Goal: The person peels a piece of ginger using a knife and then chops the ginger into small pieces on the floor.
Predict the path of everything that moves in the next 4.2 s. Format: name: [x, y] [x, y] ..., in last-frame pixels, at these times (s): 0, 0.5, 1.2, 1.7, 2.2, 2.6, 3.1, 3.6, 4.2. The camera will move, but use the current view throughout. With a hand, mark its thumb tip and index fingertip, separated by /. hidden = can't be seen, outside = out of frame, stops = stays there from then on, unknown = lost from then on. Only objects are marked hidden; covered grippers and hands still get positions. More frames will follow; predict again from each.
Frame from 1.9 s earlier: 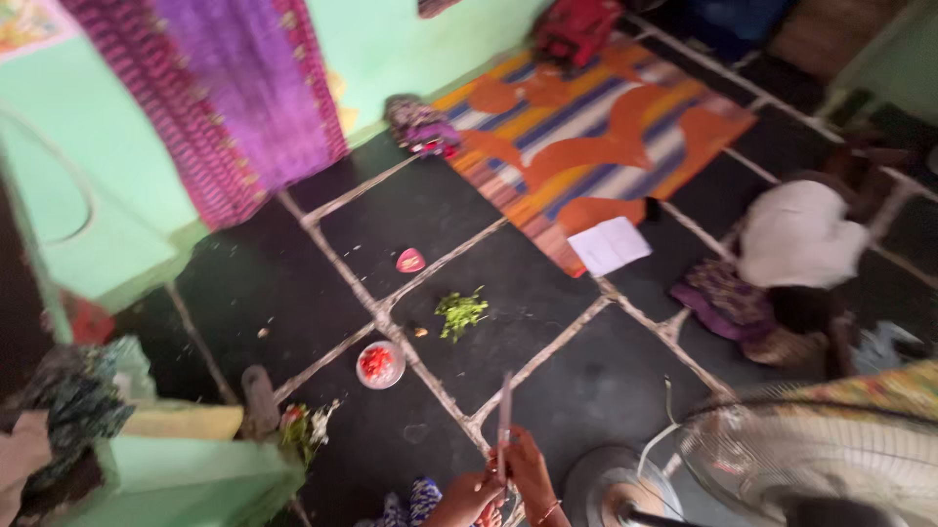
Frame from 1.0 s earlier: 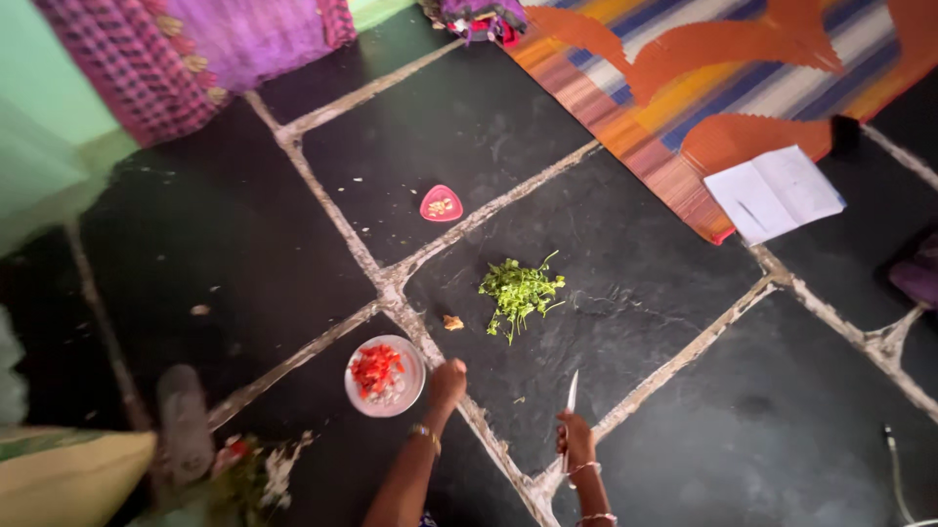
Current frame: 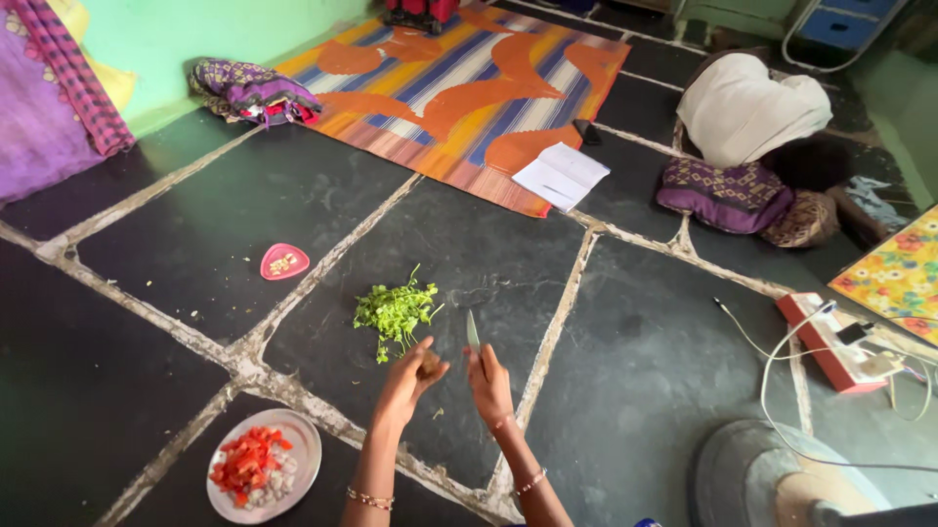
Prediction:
small kitchen knife: [475, 348] [480, 347] [488, 337] [486, 344] [498, 340] [496, 351] [479, 345] [465, 365] [467, 364]
piece of ginger: [429, 366] [444, 366] [451, 373] [447, 374] [448, 369] [452, 364] [446, 378] [435, 381] [435, 387]
left hand: [421, 350]/[427, 338] [446, 335]/[463, 329] [468, 332]/[487, 332] [462, 336]/[475, 339] [459, 342]/[478, 336] [462, 342]/[471, 330] [457, 335]/[467, 338] [453, 338]/[461, 344] [452, 344]/[459, 344]
right hand: [474, 355]/[467, 354] [452, 368]/[480, 356] [460, 367]/[490, 338] [460, 369]/[493, 354] [475, 357]/[492, 329] [477, 348]/[480, 344] [451, 377]/[488, 359] [442, 376]/[468, 360] [446, 378]/[471, 364]

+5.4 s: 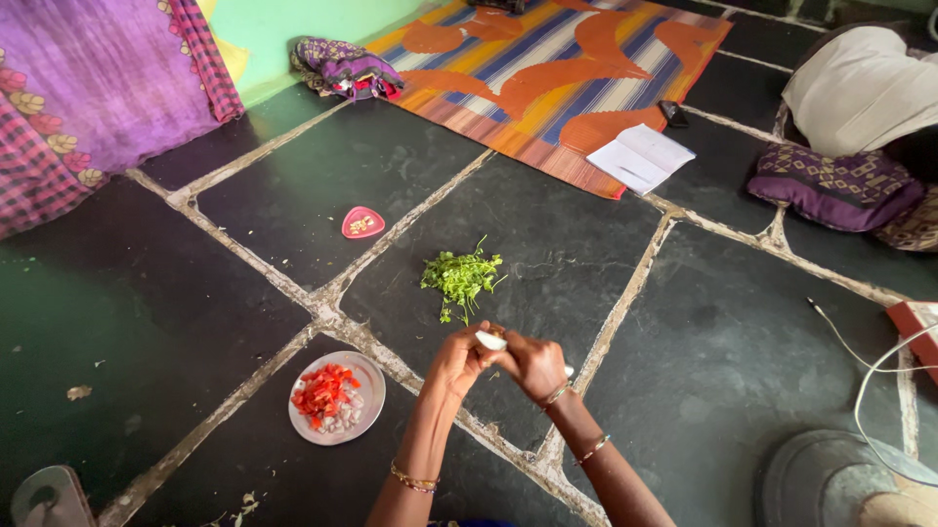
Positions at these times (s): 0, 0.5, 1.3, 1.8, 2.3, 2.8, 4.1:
small kitchen knife: [506, 347] [517, 342] [513, 375] [533, 318] [546, 332] [544, 315] [537, 331]
piece of ginger: hidden [491, 334] [494, 321] [515, 319] [521, 316] [517, 325] [516, 333]
left hand: [485, 322]/[494, 331] [477, 308]/[495, 315] [482, 299]/[502, 303] [510, 324]/[516, 304] [518, 326]/[523, 299] [506, 317]/[520, 311] [508, 320]/[519, 325]
right hand: [488, 355]/[503, 341] [495, 358]/[524, 351] [493, 374]/[514, 368] [513, 325]/[521, 317] [519, 334]/[536, 330] [513, 348]/[548, 324] [515, 351]/[534, 330]

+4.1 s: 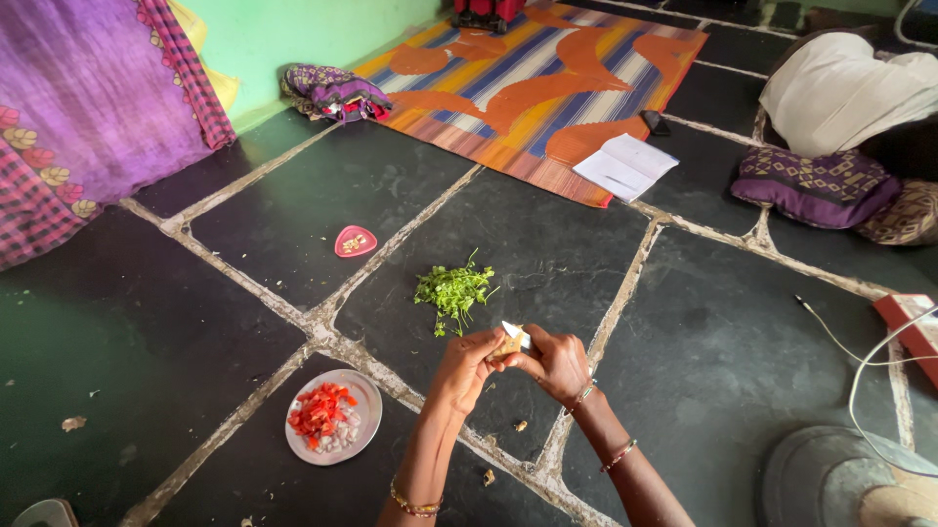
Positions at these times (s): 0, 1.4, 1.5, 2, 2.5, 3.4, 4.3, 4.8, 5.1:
small kitchen knife: [528, 343] [503, 363] [499, 380] [525, 339] [520, 346] [518, 347] [530, 332] stops
piece of ginger: [507, 346] [490, 349] [482, 365] [500, 337] [503, 328] [464, 306] [507, 335] [520, 340] [518, 338]
left hand: [498, 333]/[509, 337] [475, 338]/[482, 341] [473, 337]/[480, 336] [484, 340]/[503, 324] [488, 325]/[507, 316] [469, 310]/[469, 298] [514, 353]/[514, 315] [510, 353]/[524, 326] [506, 348]/[524, 321]
right hand: [506, 363]/[525, 342] [481, 373]/[504, 357] [477, 395]/[499, 374] [512, 343]/[528, 348] [505, 350]/[523, 353] [496, 366]/[516, 355] [506, 349]/[530, 339] [516, 360]/[537, 340] [512, 346]/[533, 330]

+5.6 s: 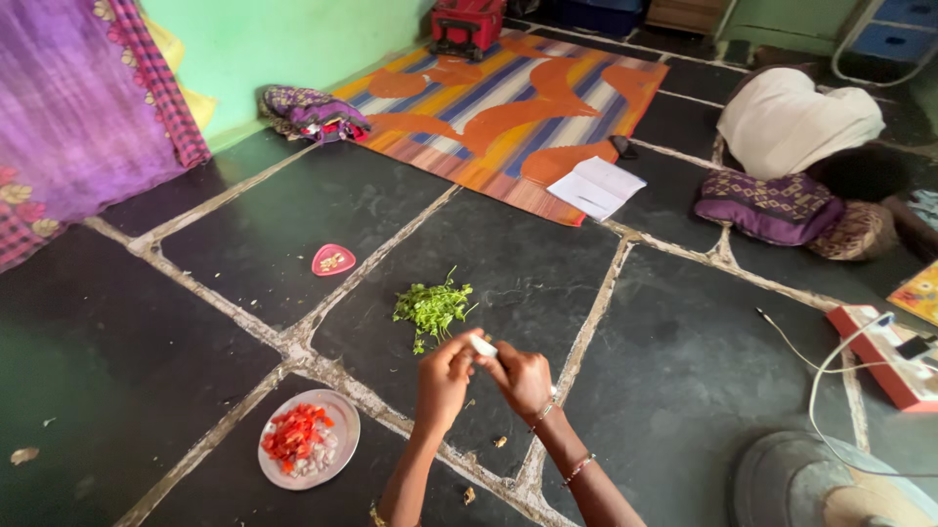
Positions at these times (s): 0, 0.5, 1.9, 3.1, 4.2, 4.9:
small kitchen knife: [492, 353] [506, 333] [515, 340] [497, 351] [513, 355] [509, 347]
piece of ginger: [491, 343] [484, 335] [494, 341] [488, 356] [471, 334] [488, 347]
left hand: [471, 349]/[480, 332] [479, 340]/[484, 317] [483, 339]/[489, 310] [469, 344]/[481, 339] [453, 342]/[452, 324] [482, 354]/[490, 330]
right hand: [477, 357]/[495, 360] [489, 339]/[513, 351] [491, 358]/[525, 351] [474, 373]/[506, 361] [488, 368]/[507, 360] [490, 358]/[510, 371]

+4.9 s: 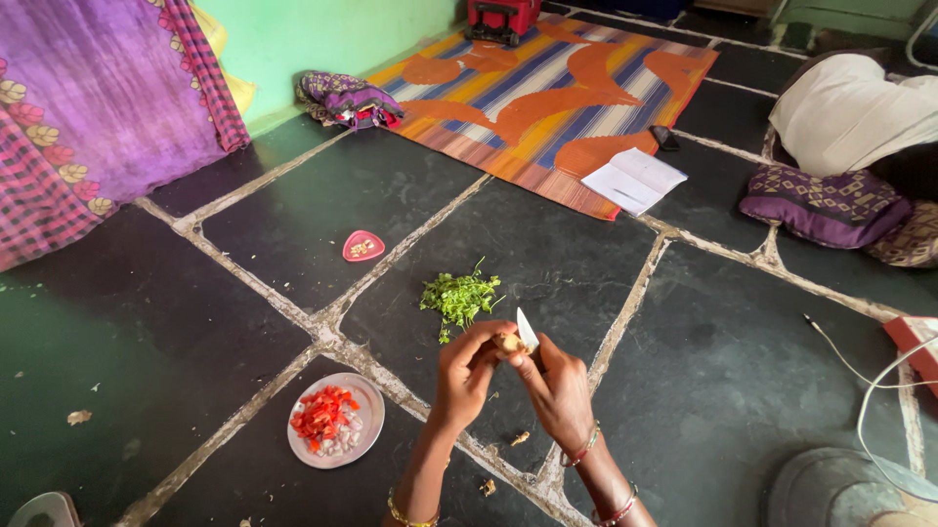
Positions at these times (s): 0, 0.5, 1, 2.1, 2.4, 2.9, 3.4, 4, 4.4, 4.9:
small kitchen knife: [532, 344] [533, 345] [524, 336] [556, 339] [551, 351] [528, 358] [526, 353] [517, 359] [501, 371] [519, 366]
piece of ginger: [510, 344] [525, 354] [519, 343] [505, 336] [508, 340] [495, 347] [504, 364] [502, 365] [489, 374] [486, 354]
left hand: [503, 351]/[512, 326] [510, 353]/[516, 333] [511, 345]/[512, 329] [495, 334]/[498, 320] [506, 346]/[507, 320] [498, 354]/[499, 327] [491, 345]/[504, 343] [491, 348]/[497, 351] [481, 356]/[487, 350] [468, 340]/[477, 333]
right hand: [511, 355]/[532, 368] [523, 357]/[520, 371] [528, 343]/[511, 367] [528, 343]/[530, 319] [519, 351]/[521, 336] [503, 370]/[521, 363] [488, 399]/[529, 362] [489, 386]/[524, 372] [480, 389]/[506, 376] [508, 385]/[521, 373]

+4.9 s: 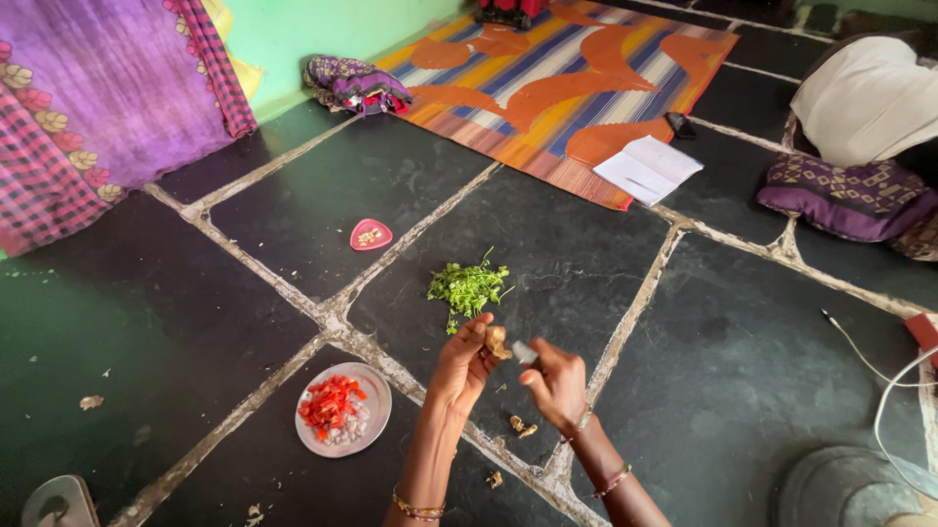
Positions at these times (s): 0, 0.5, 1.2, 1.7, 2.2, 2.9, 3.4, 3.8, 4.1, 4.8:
small kitchen knife: [531, 356] [527, 347] [521, 334] [512, 356] [542, 345] [543, 342] [532, 350] [515, 374] [548, 346] [543, 349]
piece of ginger: [497, 343] [516, 350] [509, 334] [484, 312] [520, 343] [514, 345] [503, 343] [502, 332] [507, 338] [515, 345]
left hand: [479, 329]/[488, 321] [508, 343]/[510, 336] [506, 336]/[498, 331] [474, 313]/[476, 304] [510, 348]/[517, 322] [514, 359]/[514, 325] [510, 356]/[509, 326] [494, 343]/[496, 312] [500, 332]/[503, 327] [514, 347]/[523, 332]
right hand: [518, 375]/[532, 363] [504, 363]/[534, 354] [517, 339]/[506, 357] [516, 355]/[508, 363] [511, 365]/[539, 344] [511, 365]/[550, 357] [512, 362]/[529, 349] [504, 381]/[523, 377] [513, 365]/[542, 352] [523, 366]/[541, 350]

